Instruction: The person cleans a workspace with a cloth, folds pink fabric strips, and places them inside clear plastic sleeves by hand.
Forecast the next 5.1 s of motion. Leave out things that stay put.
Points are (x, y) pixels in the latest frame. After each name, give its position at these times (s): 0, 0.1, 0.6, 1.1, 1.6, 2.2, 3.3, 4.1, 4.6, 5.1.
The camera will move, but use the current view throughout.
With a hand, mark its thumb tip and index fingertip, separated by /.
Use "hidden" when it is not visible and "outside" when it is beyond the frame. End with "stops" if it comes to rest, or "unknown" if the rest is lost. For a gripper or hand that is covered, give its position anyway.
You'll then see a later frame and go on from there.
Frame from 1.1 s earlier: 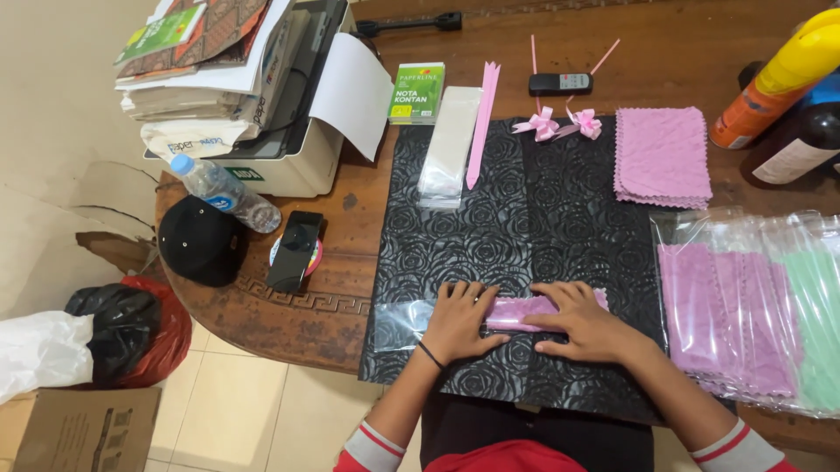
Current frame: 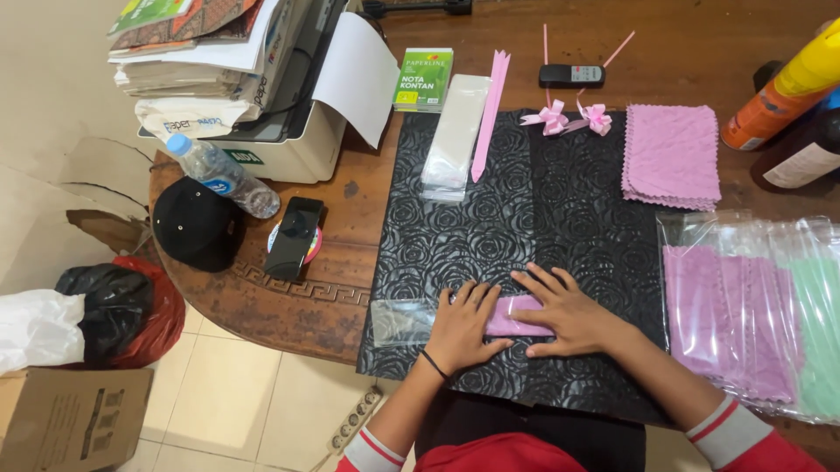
folded pink cloth: (516, 316) (514, 317) (512, 316) (494, 314) (463, 316) (449, 315) (528, 274) (556, 305) (530, 300) (507, 305)
clear plastic sleeve: (450, 320) (450, 320) (450, 317) (453, 318) (438, 319) (429, 317) (527, 268) (554, 299) (522, 284) (500, 287)
left hand: (510, 345)/(497, 287) (509, 345)/(498, 287) (507, 343)/(499, 289) (508, 342)/(498, 291) (507, 342)/(499, 295) (480, 341)/(472, 285) (559, 293)/(514, 270) (566, 324)/(545, 270) (519, 276)/(525, 270) (503, 254)/(472, 201)
right hand: (526, 357)/(508, 316) (524, 358)/(507, 319) (526, 358)/(508, 314) (531, 356)/(520, 313) (523, 358)/(510, 315) (505, 334)/(492, 318) (545, 271)/(542, 234) (573, 296)/(564, 277) (577, 308)/(582, 232) (519, 341)/(524, 348)

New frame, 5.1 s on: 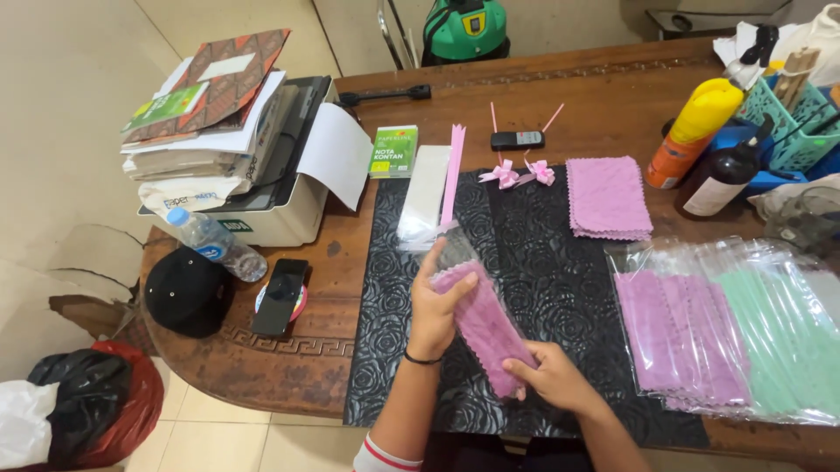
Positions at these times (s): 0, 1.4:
folded pink cloth: (486, 328) (529, 357)
clear plastic sleeve: (478, 312) (521, 341)
left hand: (475, 278)/(445, 238) (505, 311)/(485, 283)
right hand: (502, 363)/(508, 372) (552, 391)/(555, 366)

